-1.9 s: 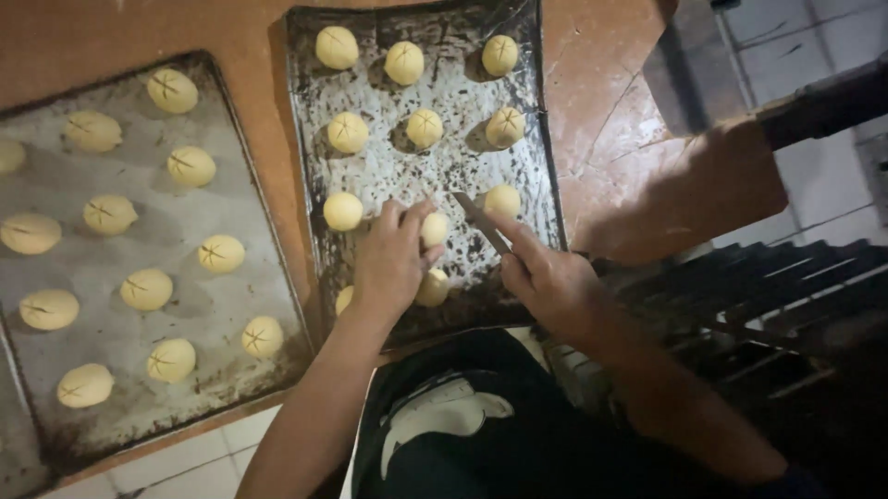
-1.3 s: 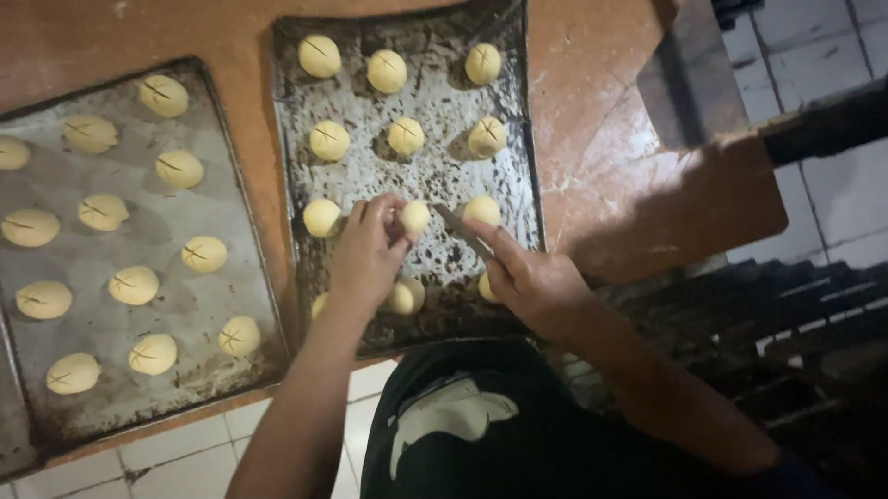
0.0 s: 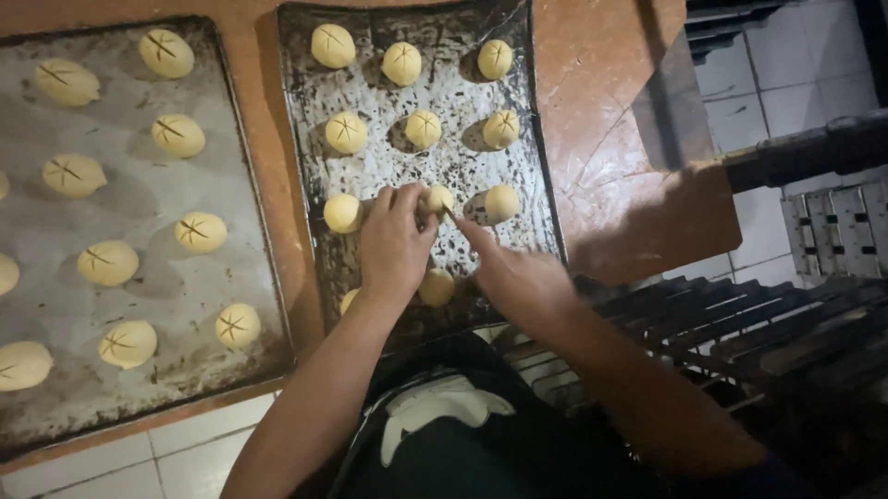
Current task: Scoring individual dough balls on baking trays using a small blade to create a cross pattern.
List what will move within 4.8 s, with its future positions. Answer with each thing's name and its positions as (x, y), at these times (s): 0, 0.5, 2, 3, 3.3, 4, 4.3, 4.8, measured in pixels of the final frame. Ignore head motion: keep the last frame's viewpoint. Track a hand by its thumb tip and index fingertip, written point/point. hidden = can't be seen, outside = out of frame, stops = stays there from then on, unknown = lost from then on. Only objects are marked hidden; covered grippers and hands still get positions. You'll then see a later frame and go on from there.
small knife: (455, 219) (438, 190) (525, 201) (542, 216) (533, 201) (557, 198) (413, 223) (332, 217)
left hand: (434, 221)/(424, 197) (429, 219)/(417, 197) (508, 226)/(490, 209) (500, 209)/(496, 180) (512, 221)/(488, 191) (504, 224)/(492, 199) (359, 256)/(325, 220) (347, 250)/(324, 224)
right hand: (491, 271)/(459, 224) (476, 231)/(451, 195) (539, 233)/(536, 220) (580, 240)/(558, 218) (568, 242)/(546, 213) (590, 239)/(563, 207) (454, 268)/(421, 217) (388, 256)/(345, 214)

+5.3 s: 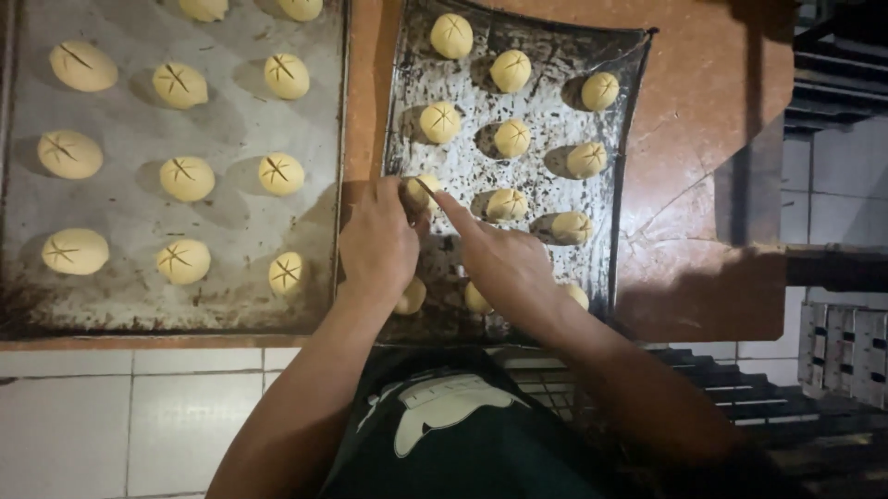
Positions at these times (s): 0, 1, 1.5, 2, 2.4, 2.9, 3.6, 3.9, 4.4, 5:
small knife: (430, 193) (461, 213) (428, 265) (400, 272) (429, 288) (430, 289) (468, 283) (492, 256) (485, 295) (506, 317)
yellow dough ball: (409, 295) (409, 295) (401, 270) (406, 265) (414, 261) stops
left hand: (415, 214)/(397, 187) (423, 210)/(411, 188) (402, 298)/(389, 253) (404, 298)/(376, 270) (395, 295)/(393, 249) (401, 283)/(393, 245) (418, 279)/(395, 245) (467, 312)/(460, 275) (454, 316)/(454, 279) (474, 320)/(467, 276)
right hand: (472, 242)/(440, 193) (503, 266)/(472, 227) (473, 316)/(441, 274) (446, 318)/(405, 278) (474, 330)/(435, 290) (468, 321)/(431, 273) (512, 329)/(479, 283) (513, 318)/(501, 263) (498, 346)/(494, 302) (512, 379)/(515, 330)

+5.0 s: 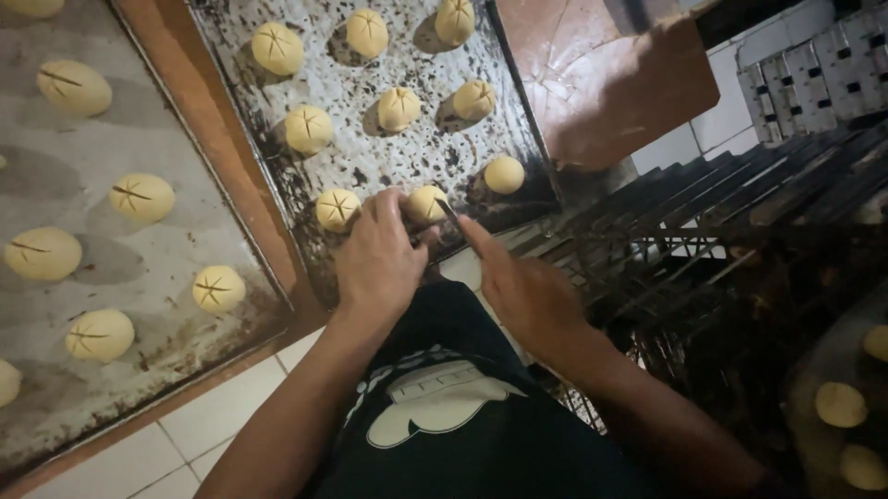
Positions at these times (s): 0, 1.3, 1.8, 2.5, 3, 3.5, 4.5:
small knife: (450, 213) (534, 189) (529, 166) (538, 158) (554, 169) (525, 152) (562, 109)
left hand: (431, 237)/(400, 199) (455, 222)/(435, 177) (500, 190)/(489, 158) (500, 188)/(485, 156) (495, 176)/(494, 135) (493, 171)/(484, 155) (371, 301)/(411, 307)
right hand: (485, 267)/(464, 220) (538, 237)/(523, 182) (547, 221)/(535, 167) (562, 209)/(554, 161) (585, 230)/(573, 179) (551, 207)/(539, 159) (581, 131)/(580, 131)

